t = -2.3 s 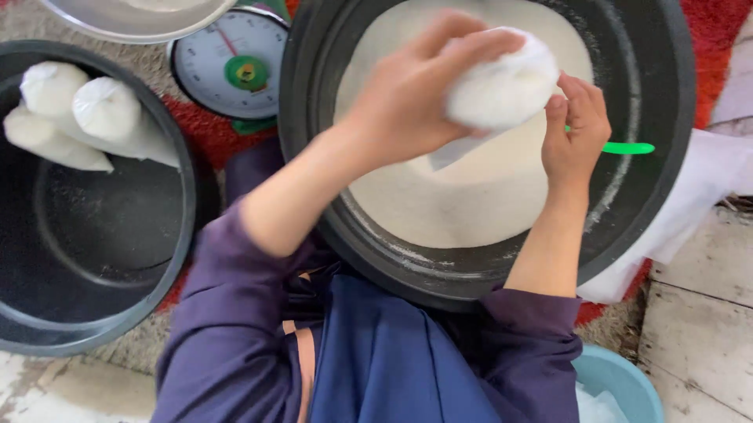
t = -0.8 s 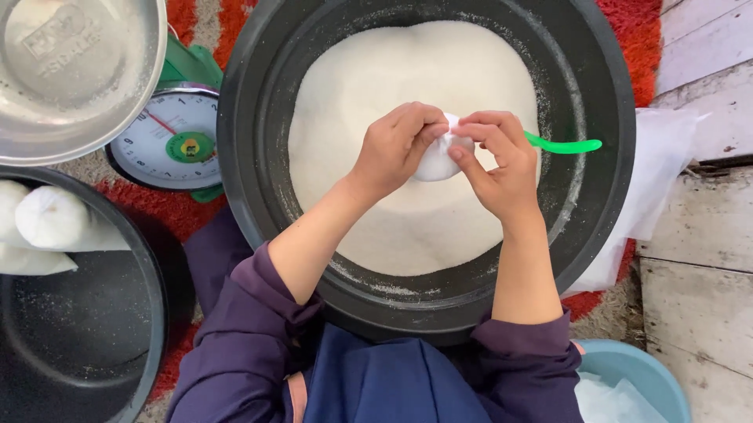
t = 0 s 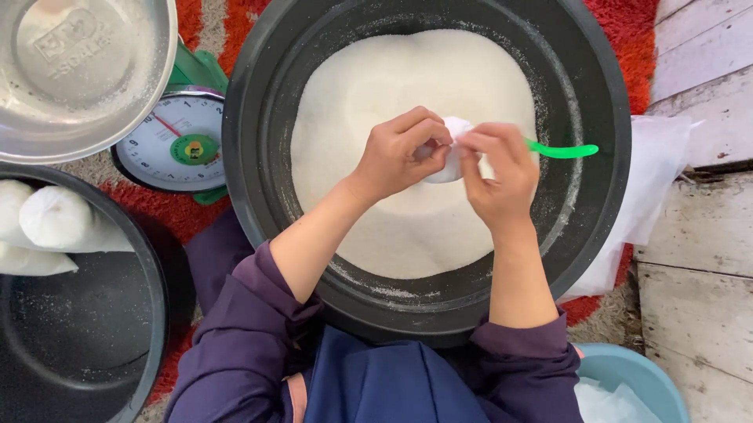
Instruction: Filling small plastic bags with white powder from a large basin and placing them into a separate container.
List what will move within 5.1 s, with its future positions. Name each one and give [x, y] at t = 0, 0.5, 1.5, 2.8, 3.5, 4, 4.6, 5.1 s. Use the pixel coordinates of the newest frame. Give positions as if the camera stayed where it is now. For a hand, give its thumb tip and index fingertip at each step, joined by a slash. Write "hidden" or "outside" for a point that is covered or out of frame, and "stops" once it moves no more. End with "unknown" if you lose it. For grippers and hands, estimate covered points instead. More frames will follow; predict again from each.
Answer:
plastic bag of white powder: [445, 155] [447, 154] [451, 157] [448, 162] [446, 162] [445, 164] [443, 159] [431, 163]
left hand: [447, 142]/[447, 143] [447, 142]/[447, 143] [445, 152]/[449, 155] [448, 155]/[457, 153] [448, 153]/[448, 153] [447, 160]/[445, 157] [441, 154]/[442, 133] [436, 126]/[438, 122]
right hand: [463, 140]/[457, 139] [456, 140]/[457, 142] [464, 164]/[468, 136] [467, 154]/[472, 145] [467, 147]/[464, 146] [457, 150]/[460, 145] [462, 145]/[450, 128] [460, 141]/[457, 144]

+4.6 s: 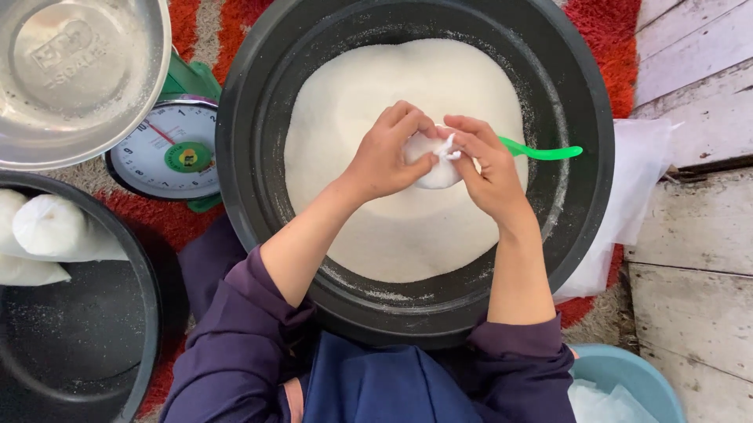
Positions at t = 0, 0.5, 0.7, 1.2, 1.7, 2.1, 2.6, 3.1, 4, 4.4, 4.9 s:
plastic bag of white powder: [433, 162] [421, 165] [426, 164] [434, 167] [439, 161] [443, 167] [436, 177] [438, 185] stops
left hand: [431, 157]/[432, 136] [426, 129]/[427, 125] [427, 149]/[416, 138] [438, 154]/[432, 155] [438, 158]/[429, 154] [450, 157]/[440, 157] [444, 156]/[435, 150] [438, 156]/[435, 158] [420, 142]/[429, 148] [412, 141]/[424, 143] [411, 140]/[414, 136]
right hand: [452, 148]/[440, 132] [448, 143]/[446, 147] [454, 144]/[454, 147] [459, 139]/[457, 149] [472, 138]/[467, 125] [459, 140]/[462, 138] [440, 166]/[470, 125] [466, 156]/[465, 162] [491, 157]/[484, 172] [503, 158]/[484, 164] [480, 167]/[487, 166]

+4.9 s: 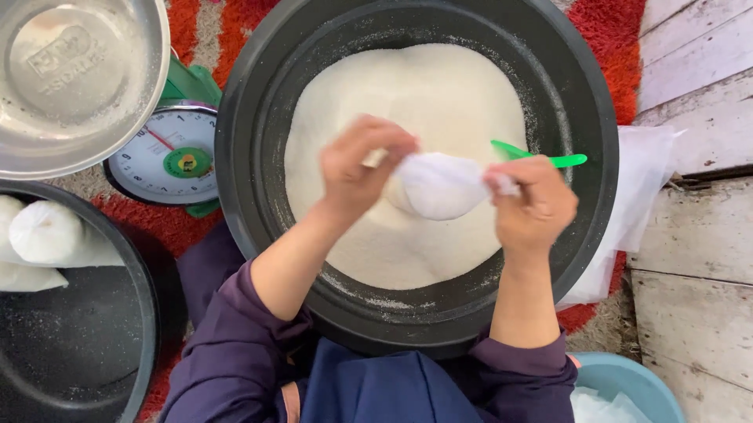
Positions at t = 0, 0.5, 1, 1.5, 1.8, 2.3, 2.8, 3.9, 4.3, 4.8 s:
plastic bag of white powder: [438, 188] [442, 186] [450, 182] [437, 181] [443, 186] [443, 189] [451, 183] [463, 196] [458, 197] [454, 189]
left hand: [411, 145]/[414, 142] [433, 166]/[437, 170] [448, 188]/[448, 180] [419, 158]/[436, 142] [423, 168]/[443, 148] [424, 160]/[443, 160] [416, 157]/[426, 170] [484, 158]/[478, 150] [521, 183]/[517, 137] [462, 195]/[487, 77]
right hand: [480, 172]/[487, 171] [531, 178]/[511, 145] [482, 183]/[482, 183] [488, 222]/[460, 186] [483, 176]/[506, 147] [518, 164]/[517, 155] [549, 155]/[537, 144] [541, 157]/[537, 152] [539, 150]/[535, 148] [536, 151]/[531, 147]

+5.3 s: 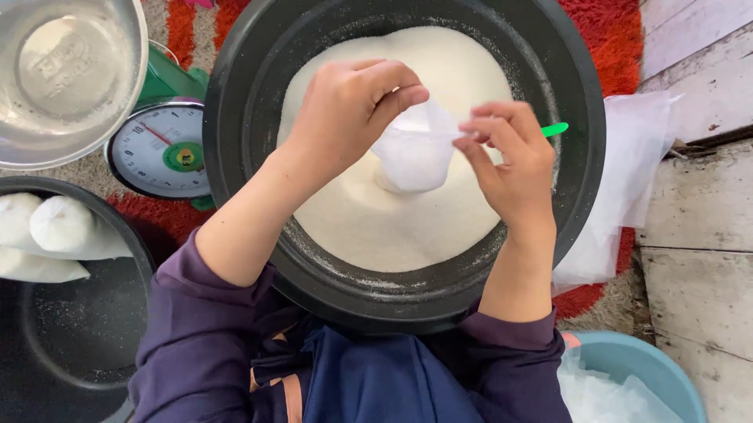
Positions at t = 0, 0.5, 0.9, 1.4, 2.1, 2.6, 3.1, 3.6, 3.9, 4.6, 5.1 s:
plastic bag of white powder: [415, 153] [411, 142] [395, 119] [379, 103] [398, 109] [430, 119] [484, 104] [494, 103] [490, 104] [499, 107] [507, 109]
left hand: [423, 96]/[410, 95] [441, 178]/[429, 112] [392, 90]/[409, 95] [288, 70]/[320, 93] [288, 86]/[327, 118] [342, 105]/[381, 135] [359, 101]/[386, 66] [371, 110]/[374, 104] [390, 117]/[398, 75] [396, 107]/[387, 111] [394, 103]/[399, 109]
right hand: [455, 140]/[463, 127] [449, 140]/[457, 138] [453, 120]/[450, 85] [464, 102]/[461, 72] [481, 105]/[455, 89] [518, 97]/[462, 93] [573, 109]/[536, 87] [579, 111]/[544, 89] [579, 107]/[546, 86] [585, 111]/[562, 82] [589, 114]/[568, 84]

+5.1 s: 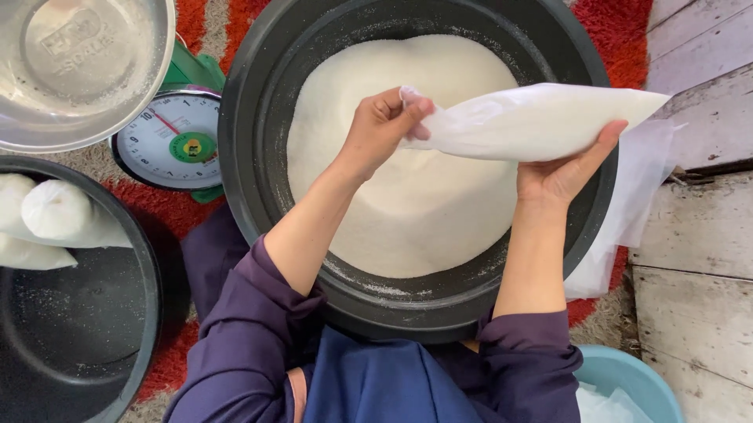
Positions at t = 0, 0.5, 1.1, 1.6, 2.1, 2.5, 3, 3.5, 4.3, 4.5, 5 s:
plastic bag of white powder: [539, 122] [550, 121] [559, 123] [562, 124] [565, 126] [568, 126] [568, 126] [571, 126] [575, 127] stops
right hand: [622, 133]/[595, 101] [634, 136]/[615, 104] [644, 141]/[623, 103] [647, 144]/[631, 105] [649, 145]/[634, 107] [653, 146]/[636, 106] [650, 149]/[635, 108] [653, 148]/[639, 106] [654, 151]/[644, 110] [658, 151]/[647, 108] [657, 155]/[652, 112]

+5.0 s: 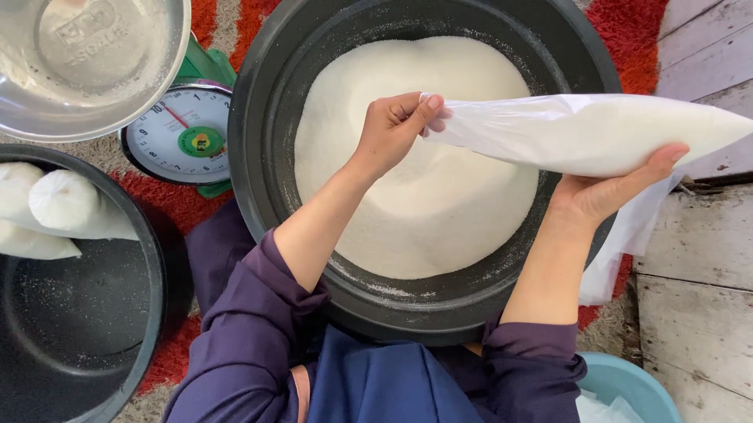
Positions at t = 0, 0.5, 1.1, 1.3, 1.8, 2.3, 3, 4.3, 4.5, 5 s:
right hand: [676, 163]/[670, 119] [676, 164]/[668, 120] [679, 168]/[674, 122] [680, 170]/[678, 128] [680, 173]/[684, 133] [680, 175]/[688, 136] [685, 177]/[689, 135] [694, 180]/[700, 140] [692, 182]/[702, 140] [700, 183]/[718, 149]

